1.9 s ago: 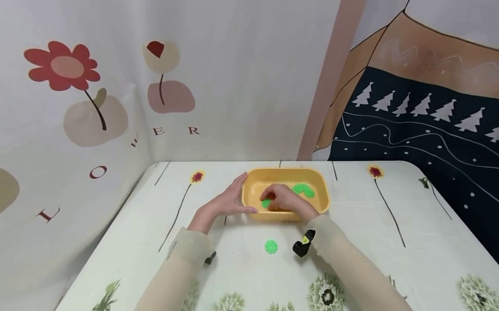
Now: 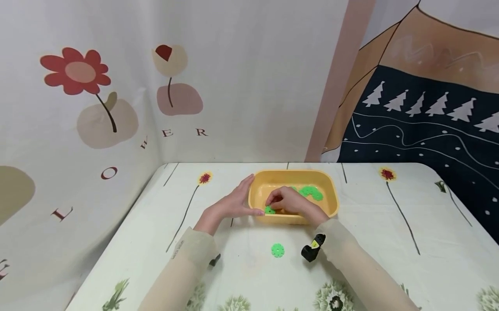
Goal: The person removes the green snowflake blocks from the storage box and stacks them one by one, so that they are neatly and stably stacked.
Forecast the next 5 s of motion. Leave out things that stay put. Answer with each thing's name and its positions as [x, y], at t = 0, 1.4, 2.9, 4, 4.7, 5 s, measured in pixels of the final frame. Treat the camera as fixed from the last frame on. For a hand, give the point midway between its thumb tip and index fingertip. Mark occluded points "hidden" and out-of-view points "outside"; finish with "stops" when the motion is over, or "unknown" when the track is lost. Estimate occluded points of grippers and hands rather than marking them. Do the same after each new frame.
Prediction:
green snowflake block: [270, 210] [268, 209] [278, 211] [276, 239] [278, 245] [278, 245]
right hand: [261, 207] [262, 206] [275, 207] [273, 236] [274, 241] [275, 241]

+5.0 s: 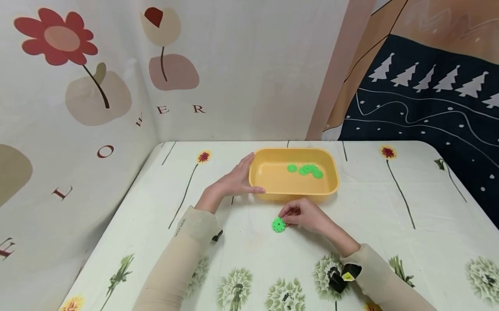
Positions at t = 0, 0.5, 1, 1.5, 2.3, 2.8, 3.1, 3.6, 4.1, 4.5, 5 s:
right hand: [275, 220] [274, 222] [271, 228] [271, 229] [273, 212] [277, 176] [279, 169] [285, 166] [287, 175] stops

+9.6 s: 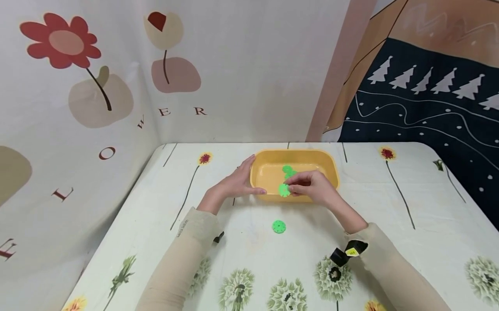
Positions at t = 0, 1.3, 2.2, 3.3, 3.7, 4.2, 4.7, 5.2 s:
green snowflake block: [285, 190] [279, 224] stops
right hand: [281, 187] [275, 220] [275, 222] [280, 219] [280, 215] [277, 208] [275, 190] [276, 174]

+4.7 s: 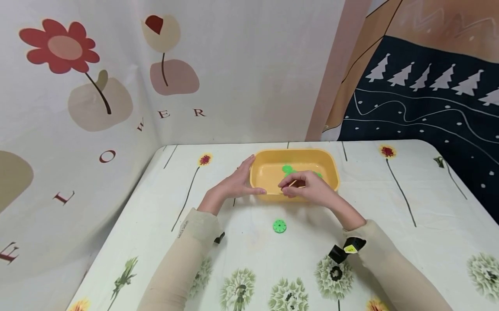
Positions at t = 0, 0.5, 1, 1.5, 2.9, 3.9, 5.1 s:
green snowflake block: [294, 174] [294, 174] [294, 174] [293, 176] [290, 179] [285, 179] [280, 212]
right hand: [275, 190] [275, 174] [281, 162] [285, 175] [284, 176] [280, 174] [275, 207]

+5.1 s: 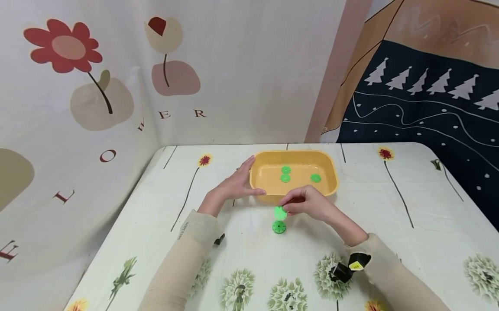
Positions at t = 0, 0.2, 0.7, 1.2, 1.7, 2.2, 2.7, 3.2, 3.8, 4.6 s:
green snowflake block: [280, 213] [280, 222] [279, 226] stops
right hand: [275, 207] [275, 216] [274, 221] [275, 221] [274, 222] [275, 220] [278, 214] [280, 201] [279, 179] [276, 172]

